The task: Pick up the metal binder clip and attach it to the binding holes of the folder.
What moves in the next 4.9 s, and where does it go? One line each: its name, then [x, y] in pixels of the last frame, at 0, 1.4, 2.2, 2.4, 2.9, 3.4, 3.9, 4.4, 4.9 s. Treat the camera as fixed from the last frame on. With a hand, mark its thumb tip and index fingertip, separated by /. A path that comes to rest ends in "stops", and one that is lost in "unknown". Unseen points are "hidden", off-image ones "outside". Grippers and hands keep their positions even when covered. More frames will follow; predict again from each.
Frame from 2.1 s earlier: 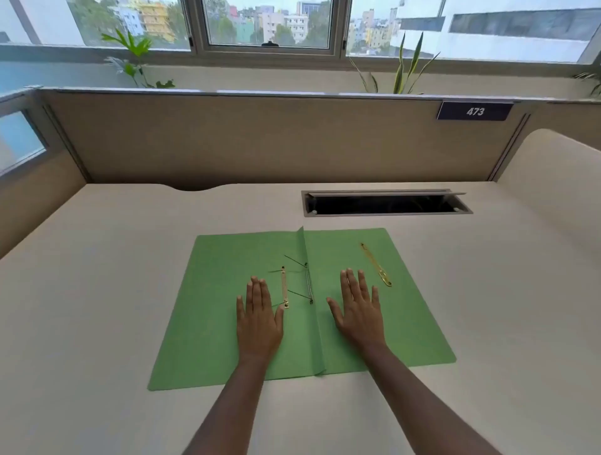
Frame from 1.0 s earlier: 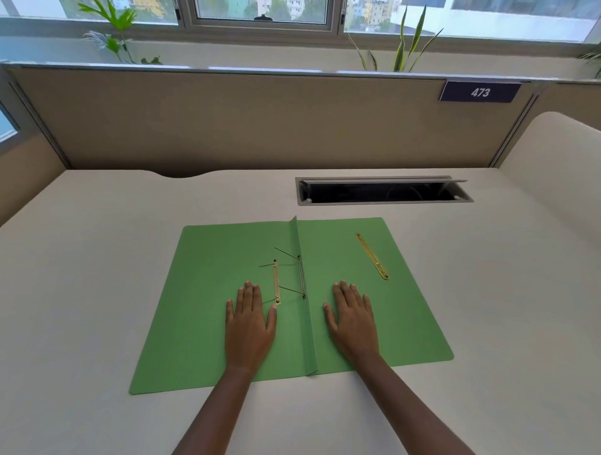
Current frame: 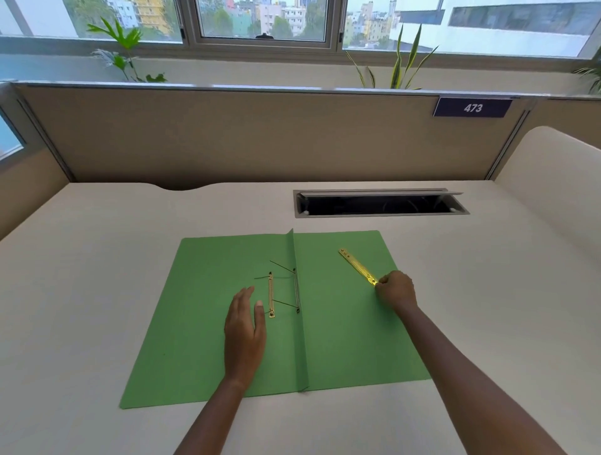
gold metal binder clip bar: [360, 268] [299, 297] [294, 281] [291, 281] stops
left hand: [256, 303]/[251, 287] [283, 272]/[286, 276] [268, 261]/[277, 263] [273, 255]/[287, 259] [281, 261]/[289, 262] [278, 262]/[288, 262] [282, 305]/[287, 301] [290, 297]/[292, 296] [288, 298]/[290, 297]
right hand: [385, 286]/[382, 290] [300, 302]/[295, 298] [294, 284]/[292, 282] [293, 283]/[290, 281] [292, 282]/[291, 279] [288, 283]/[288, 280] [291, 286]/[287, 287] [285, 282]/[286, 287] [286, 283]/[286, 287]

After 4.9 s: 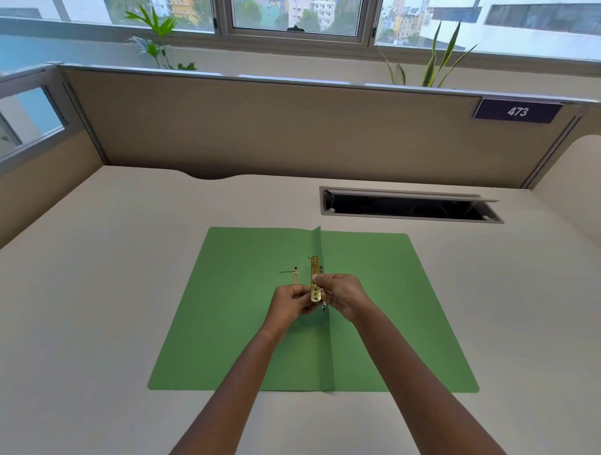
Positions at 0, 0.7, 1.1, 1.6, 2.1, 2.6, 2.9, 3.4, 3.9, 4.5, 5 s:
gold metal binder clip bar: [316, 280] [323, 291] stops
left hand: [314, 296]/[315, 295] [313, 297]/[325, 280] [322, 300]/[331, 286] [319, 296]/[326, 289] [320, 296]/[327, 289] [321, 299]/[329, 287] [322, 298]/[331, 288] [324, 303]/[330, 288] [322, 301]/[329, 287] [323, 302]/[330, 288] [306, 300]/[313, 279]
right hand: [313, 280]/[313, 285] [333, 285]/[333, 286] [332, 266]/[327, 261] [333, 267]/[333, 264] [328, 263]/[323, 261] [339, 258]/[342, 253] [326, 310]/[324, 302] [337, 320]/[332, 313] [338, 312]/[327, 297] [332, 379]/[325, 354] [367, 336]/[366, 327]

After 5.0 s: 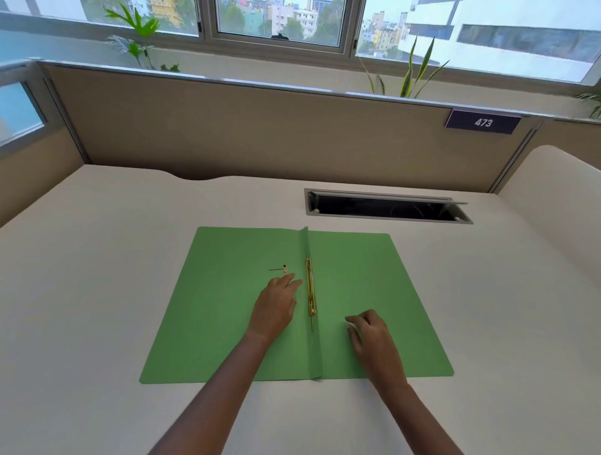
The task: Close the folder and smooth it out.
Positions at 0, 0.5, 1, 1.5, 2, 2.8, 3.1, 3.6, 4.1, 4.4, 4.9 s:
green paper folder: [300, 299] [300, 299] [300, 299] [318, 289] [369, 282] [371, 298] [379, 291] [345, 249] [283, 208] [273, 204] [265, 208]
left hand: [293, 294]/[299, 274] [219, 294]/[199, 280] [185, 295]/[166, 303] [218, 202]/[230, 205] [343, 271]/[349, 273] [317, 305]/[313, 304] [334, 289]/[337, 286] [287, 245]/[293, 242] [231, 226]/[233, 218] [222, 227]/[224, 221] [218, 229]/[214, 225]
right hand: [350, 326]/[349, 318] [366, 325]/[382, 303] [367, 325]/[383, 302] [369, 302]/[375, 295] [421, 229]/[396, 253] [412, 333]/[421, 317] [417, 324]/[428, 309] [394, 292]/[391, 288] [328, 233]/[333, 231] [310, 221]/[316, 221] [298, 222]/[310, 225]

